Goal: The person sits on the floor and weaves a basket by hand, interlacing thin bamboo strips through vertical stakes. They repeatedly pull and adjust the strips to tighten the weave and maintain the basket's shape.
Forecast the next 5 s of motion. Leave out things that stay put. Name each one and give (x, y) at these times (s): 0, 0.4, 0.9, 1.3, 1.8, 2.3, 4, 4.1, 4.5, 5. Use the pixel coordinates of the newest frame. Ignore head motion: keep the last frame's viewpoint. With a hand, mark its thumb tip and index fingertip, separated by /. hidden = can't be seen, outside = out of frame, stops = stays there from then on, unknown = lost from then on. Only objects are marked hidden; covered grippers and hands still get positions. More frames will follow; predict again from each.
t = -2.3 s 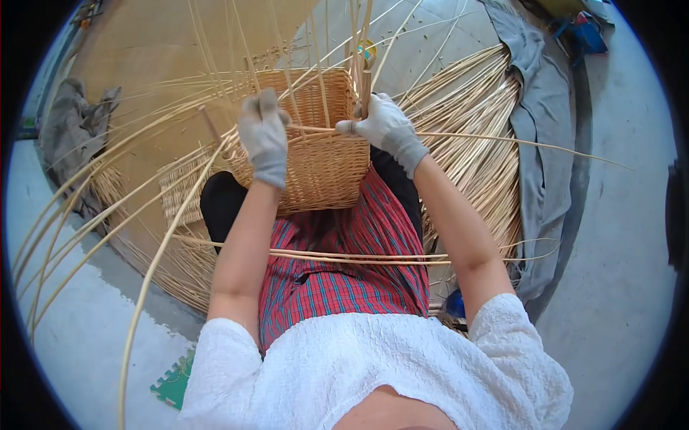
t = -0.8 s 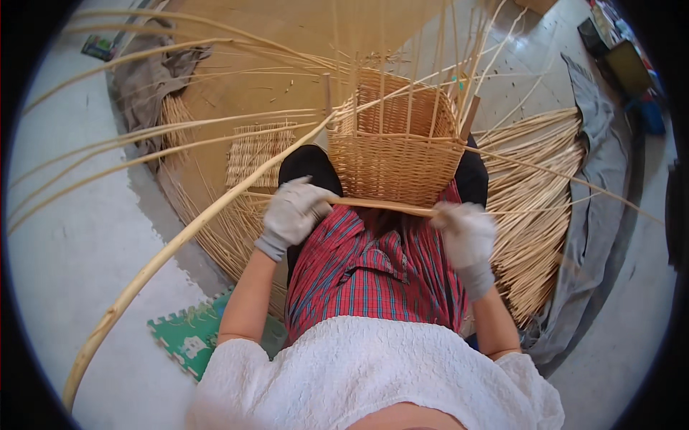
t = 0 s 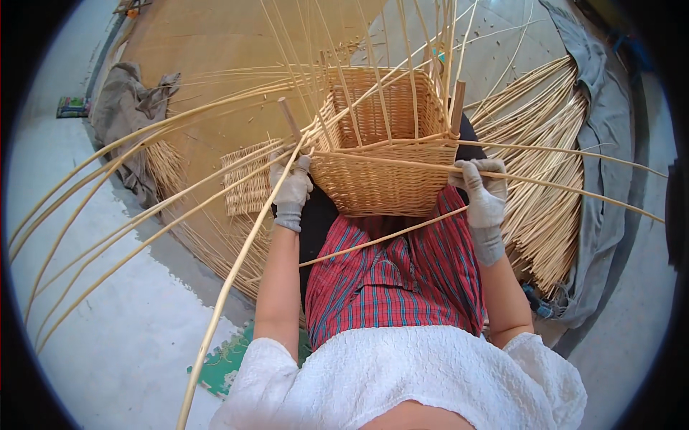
long thin bamboo strip: (482, 173) (480, 184) (487, 165) (483, 131) (499, 120) (437, 64) (507, 131) stops
long thin bamboo strip: (382, 239) (382, 239) (382, 239) (382, 239) (382, 239) (382, 239) (396, 245) (395, 228) (421, 271) (392, 336)
left hand: (306, 155)/(296, 149) (301, 151)/(293, 147) (302, 152)/(296, 151) (305, 161)/(293, 161) (348, 141)/(352, 147) (355, 132)/(352, 139) (363, 219)/(367, 202) (347, 222)/(352, 207) (271, 196)/(261, 179) (276, 190)/(269, 174)
right hand: (468, 165)/(474, 164) (461, 177)/(470, 175) (456, 159)/(464, 158) (449, 134)/(457, 135) (453, 126)/(459, 125) (427, 90)/(440, 62) (431, 223)/(430, 208) (443, 211)/(444, 197) (348, 242)/(333, 225) (253, 296)/(253, 283)

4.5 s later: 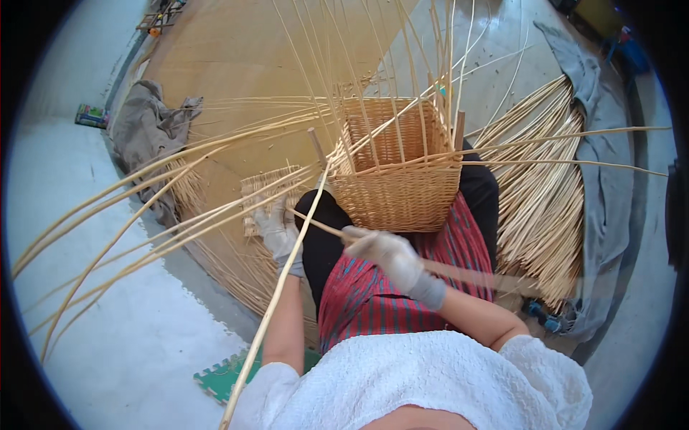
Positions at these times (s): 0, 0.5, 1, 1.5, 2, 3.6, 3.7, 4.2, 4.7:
long thin bamboo strip: (431, 266) (404, 340) (392, 338) (397, 334) (419, 291) (316, 116) (317, 115) (440, 154) (505, 152)
left hand: (295, 211)/(286, 195) (299, 207)/(293, 192) (298, 196)/(303, 183) (304, 184)/(318, 175) (332, 185)/(331, 174) (353, 181)/(344, 165) (353, 181)/(344, 166) (352, 178)/(337, 160) (351, 179)/(340, 171)
right hand: (366, 247)/(353, 234) (276, 295)/(275, 285) (255, 282)/(254, 271) (267, 271)/(261, 259) (341, 264)/(342, 264) (350, 126)/(336, 96) (346, 123)/(332, 89) (411, 169)/(410, 164) (443, 153)/(451, 149)

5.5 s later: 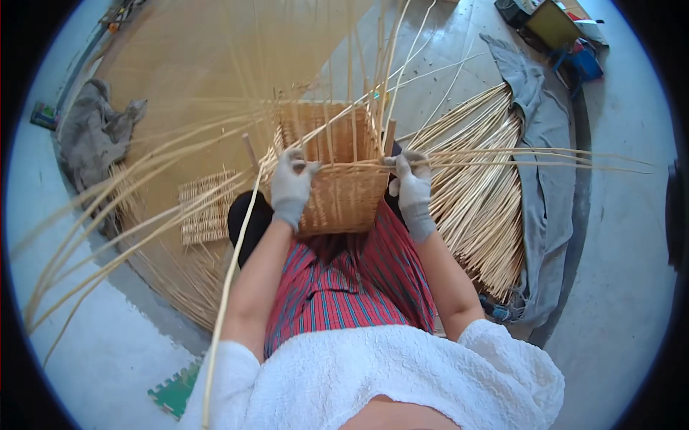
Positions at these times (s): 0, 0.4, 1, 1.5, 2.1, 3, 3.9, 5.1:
woven wicker basket: (328, 167) (325, 169) (323, 171) (330, 161) (329, 168) (322, 166) (327, 164) (319, 151)
long thin bamboo strip: (441, 157) (381, 85) hidden hidden hidden hidden hidden hidden
left hand: (318, 163)/(305, 157) (364, 156)/(362, 163) (307, 202)/(302, 181) (267, 200)/(256, 177) (265, 204)/(260, 188) (293, 170)/(299, 177) (303, 159)/(297, 158) (350, 159)/(332, 115)
right hand: (406, 157)/(408, 153) (396, 96)/(396, 84) (395, 152)/(394, 137) (269, 123)/(312, 131) (246, 127)/(258, 140) (352, 168)/(358, 158) (394, 151)/(402, 146) (375, 144)/(384, 101)

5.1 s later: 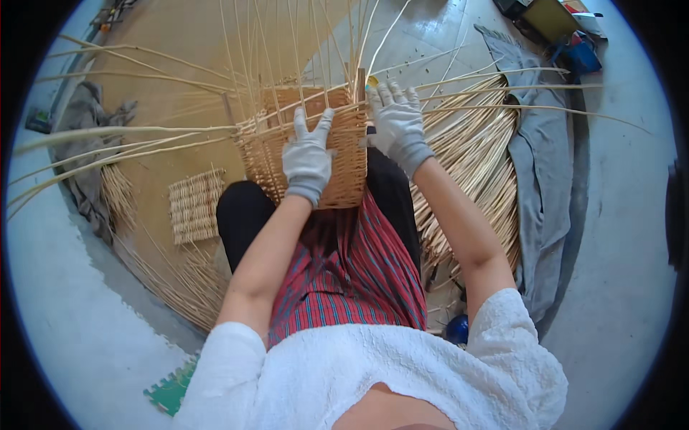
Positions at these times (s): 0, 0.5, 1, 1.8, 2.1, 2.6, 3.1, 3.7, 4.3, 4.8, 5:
woven wicker basket: (305, 145) (300, 151) (309, 163) (307, 176) (309, 171) (304, 173) (312, 174) (308, 175) (305, 176) (308, 177) (315, 172)
left hand: (337, 152)/(317, 107) (344, 147)/(336, 113) (252, 178)/(237, 170) (236, 204)/(224, 177) (213, 219)/(219, 209) (280, 193)/(259, 178) (274, 180)/(254, 170) (266, 203)/(256, 194) (314, 169)/(307, 173) (344, 155)/(339, 153) (359, 156)/(352, 171)
right hand: (362, 136)/(372, 92) (358, 140)/(368, 114) (366, 174)/(379, 150) (256, 324)/(270, 306) (341, 158)/(325, 165) (338, 170)/(340, 161) (253, 105)/(253, 81) (373, 174)/(379, 171) (382, 148)/(379, 136) (423, 159)/(438, 151) (374, 81)/(384, 53)

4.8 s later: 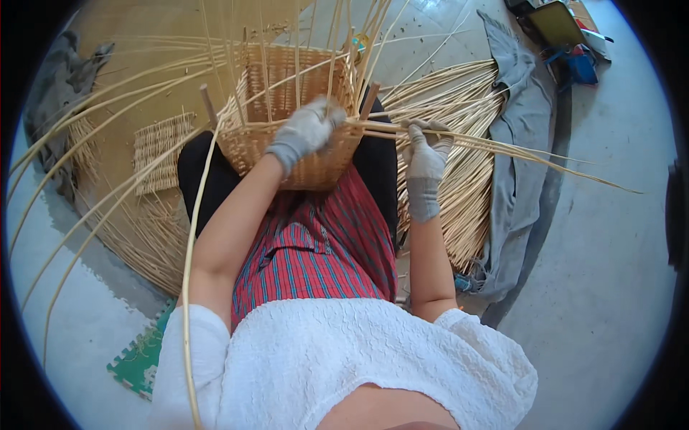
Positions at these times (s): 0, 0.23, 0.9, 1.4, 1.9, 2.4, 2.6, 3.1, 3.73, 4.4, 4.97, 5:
left hand: (334, 102)/(328, 100) (349, 106)/(337, 121) (346, 135)/(363, 97) (293, 85)/(299, 87) (254, 147)/(256, 132) (227, 140)/(218, 119) (224, 142)/(218, 120) (219, 142)/(211, 127) (262, 118)/(259, 122) (275, 98)/(269, 113) (324, 98)/(317, 108) (323, 101)/(316, 111)
right hand: (417, 119)/(433, 114) (382, 32)/(399, 9) (435, 115)/(443, 99) (345, 121)/(368, 105) (358, 79)/(384, 71) (237, 59)/(277, 62) (217, 61)/(236, 51) (260, 83)/(253, 92) (334, 120)/(351, 98) (348, 106)/(341, 105) (366, 46)/(372, 26) (378, 60)/(381, 42)

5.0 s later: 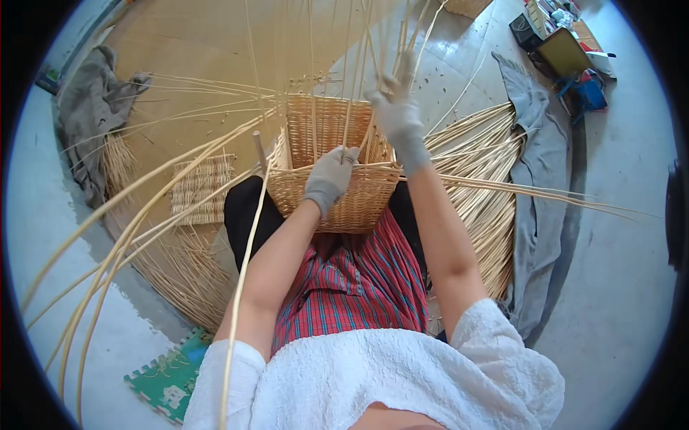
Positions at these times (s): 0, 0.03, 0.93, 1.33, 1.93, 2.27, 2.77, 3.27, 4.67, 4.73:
left hand: (356, 152)/(349, 161) (355, 155)/(348, 164) (252, 194)/(250, 190) (257, 167)/(261, 160) (271, 174)/(244, 138) (246, 158)/(245, 137) (291, 178)/(275, 167) (282, 162)/(272, 161) (341, 128)/(326, 116) (361, 145)/(352, 143)
right hand: (391, 103)/(394, 83) (402, 115)/(403, 98) (222, 274)/(214, 265) (223, 226)/(235, 222) (242, 292)/(247, 268) (354, 142)/(334, 161) (345, 173)/(345, 164) (281, 95)/(282, 59) (429, 163)/(430, 161) (425, 160)/(428, 156)

